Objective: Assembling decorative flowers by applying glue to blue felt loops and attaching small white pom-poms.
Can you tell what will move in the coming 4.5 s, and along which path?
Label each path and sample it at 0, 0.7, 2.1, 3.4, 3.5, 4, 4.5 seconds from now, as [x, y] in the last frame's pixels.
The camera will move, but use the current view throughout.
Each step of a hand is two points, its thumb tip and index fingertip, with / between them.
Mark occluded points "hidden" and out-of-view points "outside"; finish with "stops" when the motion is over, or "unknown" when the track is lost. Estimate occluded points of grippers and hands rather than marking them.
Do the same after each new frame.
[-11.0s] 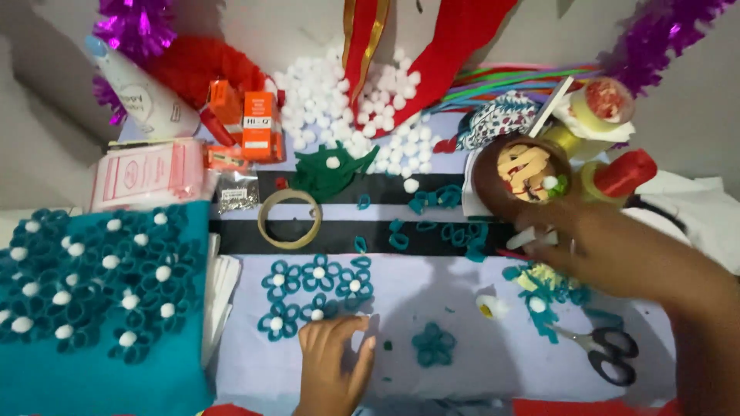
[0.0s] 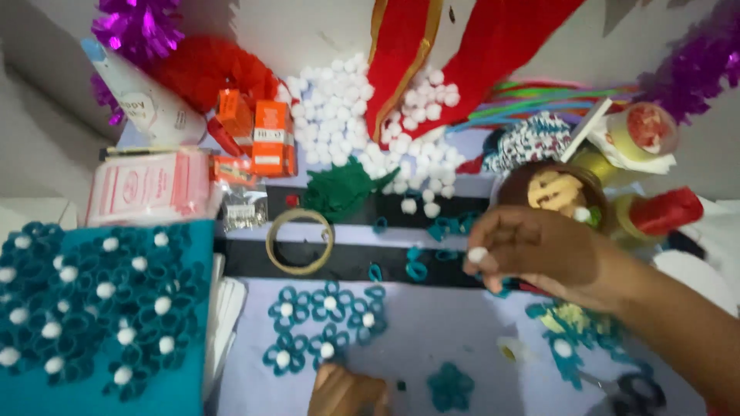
small white pom-pom: [476, 255] [467, 396] outside outside outside outside outside
glue bottle with yellow label: [513, 350] [513, 350] [520, 347] [537, 407] [534, 407] outside outside
right hand: [484, 266]/[474, 255] [469, 414]/[473, 392] [496, 353]/[521, 338] outside/[555, 395] outside/[559, 391] outside/[563, 413] outside/[565, 410]

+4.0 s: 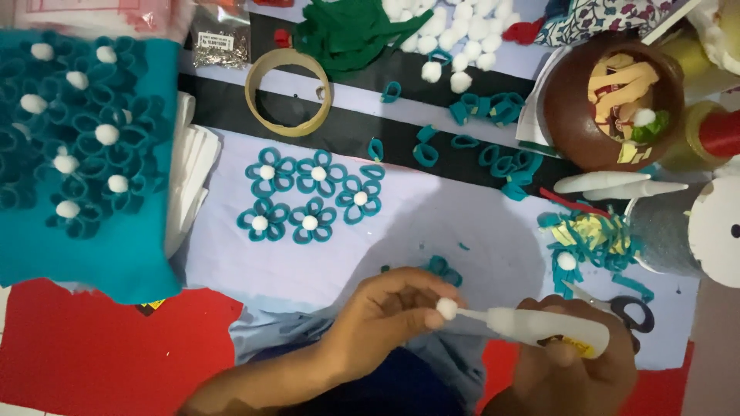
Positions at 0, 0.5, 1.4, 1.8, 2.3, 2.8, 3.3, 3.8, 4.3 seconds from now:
small white pom-pom: [446, 307] [448, 308] [447, 310] [447, 311] [447, 310] [447, 306] [452, 310] [436, 278] [441, 279]
glue bottle with yellow label: [543, 329] [543, 330] [541, 334] [541, 336] [544, 333] [535, 339] [576, 300] [561, 262] [565, 266]
left hand: [439, 320]/[452, 295] [441, 319]/[458, 298] [441, 317]/[455, 301] [439, 320]/[455, 298] [437, 317]/[452, 300] [441, 316]/[449, 297] [447, 326]/[447, 299] [433, 289]/[435, 274] [431, 287]/[443, 273]
right hand: [570, 339]/[563, 319] [570, 342]/[569, 317] [565, 342]/[570, 323] [560, 348]/[569, 331] [563, 350]/[577, 328] [547, 352]/[551, 327] [538, 286]/[574, 285] [576, 269]/[564, 254] [575, 272]/[564, 258]

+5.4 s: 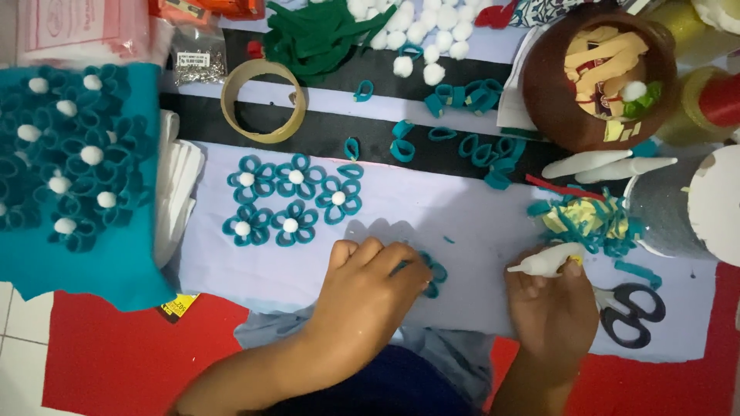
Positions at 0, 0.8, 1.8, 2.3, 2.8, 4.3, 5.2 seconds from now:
teal felt loop flower: [427, 274] [427, 274] [418, 273] [293, 179] [311, 117] stops
small white pom-pom: hidden [423, 279] [418, 274] [286, 177] [309, 115] stops
glue bottle with yellow label: [549, 260] [545, 260] [546, 250] [555, 247] [551, 243] [542, 222] [493, 202]
left hand: [415, 286]/[426, 275] [405, 280]/[419, 271] [394, 266]/[393, 264] [293, 199]/[287, 191] [287, 93]/[285, 94] [297, 250]/[296, 232] [296, 247]/[299, 236]
right hand: [573, 267]/[561, 252] [571, 270]/[559, 258] [552, 271]/[534, 240] [544, 265]/[534, 242] [539, 259]/[536, 236] [516, 229]/[546, 215] [493, 218]/[557, 198]

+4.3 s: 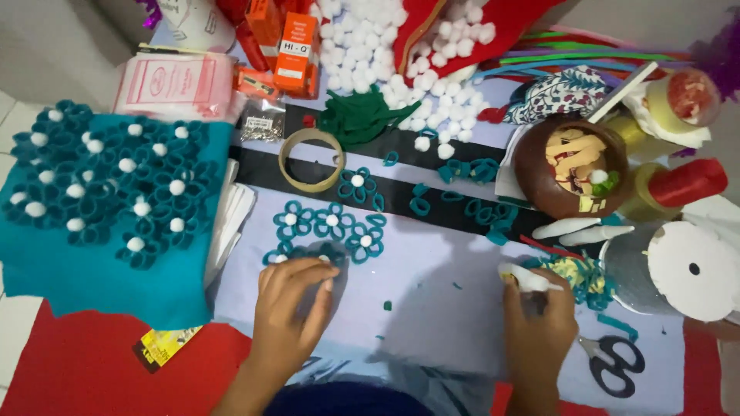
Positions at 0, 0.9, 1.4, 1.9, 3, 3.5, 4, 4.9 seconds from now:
glue bottle with yellow label: [528, 278] [490, 257] stops
teal felt loop: [420, 207] [420, 207] [407, 209] [427, 279] hidden hidden hidden hidden
teal felt loop: [376, 220] [376, 220] [376, 220] [376, 220] [379, 220] [422, 261] [428, 260] [439, 259]
teal felt loop: [378, 202] [378, 202] [378, 202] [378, 202] [378, 202] [378, 202] [375, 204] [425, 301]
left hand: [331, 288]/[333, 273] [328, 288]/[332, 278] [328, 292]/[333, 280] [357, 327]/[361, 322] [337, 316]/[338, 320] [340, 317]/[341, 321] [382, 320]/[390, 315] [383, 324]/[393, 312]
right hand: [507, 286]/[531, 275] [490, 272]/[538, 257] [412, 233]/[404, 222] [441, 304]/[434, 287] [388, 230]/[383, 223] [433, 268]/[427, 256] [391, 225]/[380, 196] [415, 312]/[421, 297]

